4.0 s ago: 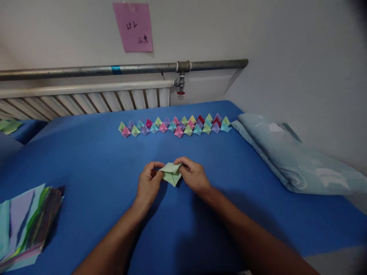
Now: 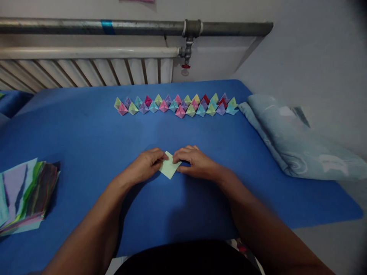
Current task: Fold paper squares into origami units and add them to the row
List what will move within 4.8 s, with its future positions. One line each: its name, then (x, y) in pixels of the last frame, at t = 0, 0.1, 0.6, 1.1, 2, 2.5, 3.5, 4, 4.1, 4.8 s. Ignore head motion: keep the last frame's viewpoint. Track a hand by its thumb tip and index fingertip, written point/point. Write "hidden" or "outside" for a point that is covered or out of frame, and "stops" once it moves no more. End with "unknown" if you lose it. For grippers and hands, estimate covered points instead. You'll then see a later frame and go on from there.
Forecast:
left hand: (160, 162)/(169, 162) (161, 162)/(168, 162) (159, 169)/(167, 162) (158, 162)/(161, 164) (160, 160)/(158, 164) (159, 163)/(172, 162) (163, 170)/(167, 166) stops
right hand: (179, 168)/(173, 166) (178, 167)/(173, 165) (178, 162)/(174, 165) (179, 161)/(178, 165) (177, 159)/(181, 163) (179, 159)/(182, 161) stops

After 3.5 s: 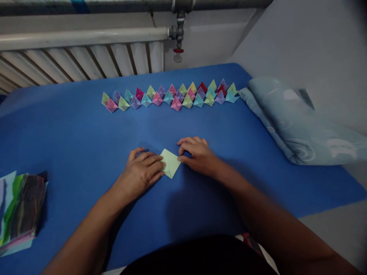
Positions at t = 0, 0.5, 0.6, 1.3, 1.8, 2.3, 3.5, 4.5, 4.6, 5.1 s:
left hand: (163, 170)/(166, 166) (164, 171)/(165, 167) (163, 170)/(165, 166) (164, 170)/(166, 169) (163, 168)/(165, 168) (164, 171)/(166, 169) (164, 167)/(168, 166) (157, 165)/(160, 165) (156, 164)/(160, 164) (158, 162)/(157, 163)
right hand: (180, 157)/(181, 158) (180, 157)/(182, 158) (180, 157)/(181, 158) (180, 157)/(182, 158) (175, 164)/(167, 167) (175, 163)/(167, 166) (170, 170)/(167, 169) (170, 165)/(169, 167) (169, 166)/(168, 167) (167, 162)/(168, 164)

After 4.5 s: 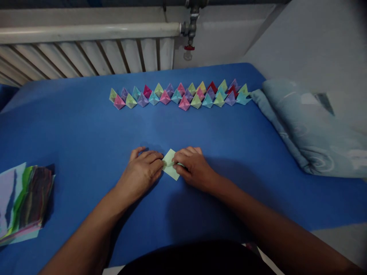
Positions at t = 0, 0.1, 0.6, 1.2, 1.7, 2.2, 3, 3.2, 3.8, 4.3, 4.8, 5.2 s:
light green folded origami paper: (171, 164) (171, 164) (171, 164) (171, 165) (171, 165) (173, 164) (173, 163) (173, 162) (182, 139) (175, 156) (175, 157) (172, 153)
left hand: (162, 165)/(165, 165) (162, 164)/(165, 164) (163, 162)/(162, 163) (163, 161)/(160, 163) (162, 160)/(165, 160) (158, 162)/(166, 161) (166, 156)/(170, 152) (165, 156)/(167, 152) (180, 146)/(170, 144) (170, 153)/(167, 153) (171, 156)/(169, 159) (163, 149)/(167, 150)
right hand: (175, 166)/(174, 167) (174, 166)/(174, 167) (173, 162)/(174, 165) (174, 161)/(174, 162) (173, 161)/(168, 160) (172, 159)/(169, 153) (185, 149)/(183, 136) (186, 148)/(185, 135) (180, 141)/(177, 137) (177, 155)/(174, 157) (177, 156)/(175, 159) (177, 152)/(174, 152)

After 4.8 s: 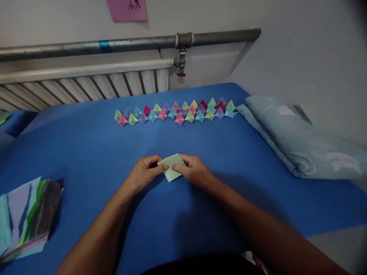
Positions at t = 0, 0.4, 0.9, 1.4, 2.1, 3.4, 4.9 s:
light green folded origami paper: (171, 167) (169, 163) (169, 173) (170, 169) (170, 169) (169, 170) (173, 170)
left hand: (168, 166)/(166, 168) (161, 160)/(165, 161) (163, 182)/(167, 176) (161, 175)/(163, 175) (162, 169)/(158, 173) (162, 172)/(163, 168) (168, 180)/(171, 176)
right hand: (174, 165)/(172, 169) (173, 162)/(171, 162) (176, 179)/(172, 176) (179, 173)/(179, 175) (179, 171)/(182, 175) (178, 174)/(168, 173) (189, 182)/(184, 176)

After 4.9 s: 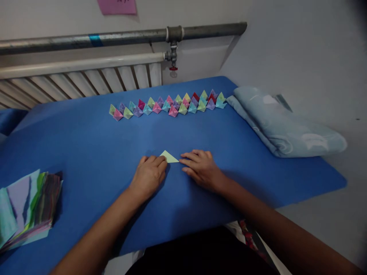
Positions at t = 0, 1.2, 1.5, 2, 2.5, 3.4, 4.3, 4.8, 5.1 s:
light green folded origami paper: (169, 157) (171, 157) (170, 155) (148, 137) (152, 139) (155, 143) (153, 150) stops
left hand: (165, 166)/(167, 163) (166, 157)/(166, 159) (163, 154)/(164, 158) (146, 142)/(148, 147) (151, 145)/(154, 143) (153, 146)/(154, 143) (150, 146)/(153, 144) stops
right hand: (183, 166)/(179, 162) (188, 156)/(185, 159) (188, 156)/(186, 160) (154, 143)/(153, 143) (152, 145)/(155, 146) (157, 145)/(156, 147) (157, 147)/(154, 150) (157, 147)/(153, 149) (158, 145)/(152, 145)

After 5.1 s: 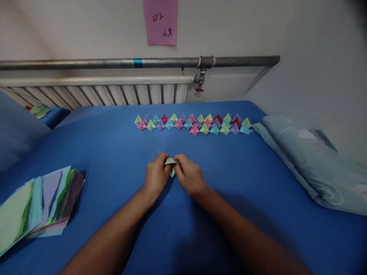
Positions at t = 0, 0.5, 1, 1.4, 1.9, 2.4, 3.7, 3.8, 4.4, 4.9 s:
light green folded origami paper: (171, 165) (174, 162) (170, 162) (168, 163) (167, 164) (173, 158) (180, 162) (181, 162) (180, 170) (181, 172)
left hand: (168, 163)/(171, 158) (170, 163)/(171, 158) (166, 162)/(167, 155) (164, 162)/(170, 156) (164, 162)/(170, 153) (169, 159)/(171, 155) (178, 163)/(174, 154) (178, 162)/(177, 157) (177, 164)/(178, 166) (177, 163)/(177, 166)
right hand: (178, 164)/(172, 162) (181, 160)/(174, 158) (179, 166)/(172, 162) (175, 169)/(168, 165) (175, 169)/(168, 165) (181, 164)/(174, 159) (181, 160)/(180, 163) (182, 161)/(181, 164) (183, 163)/(181, 168) (183, 163)/(182, 170)

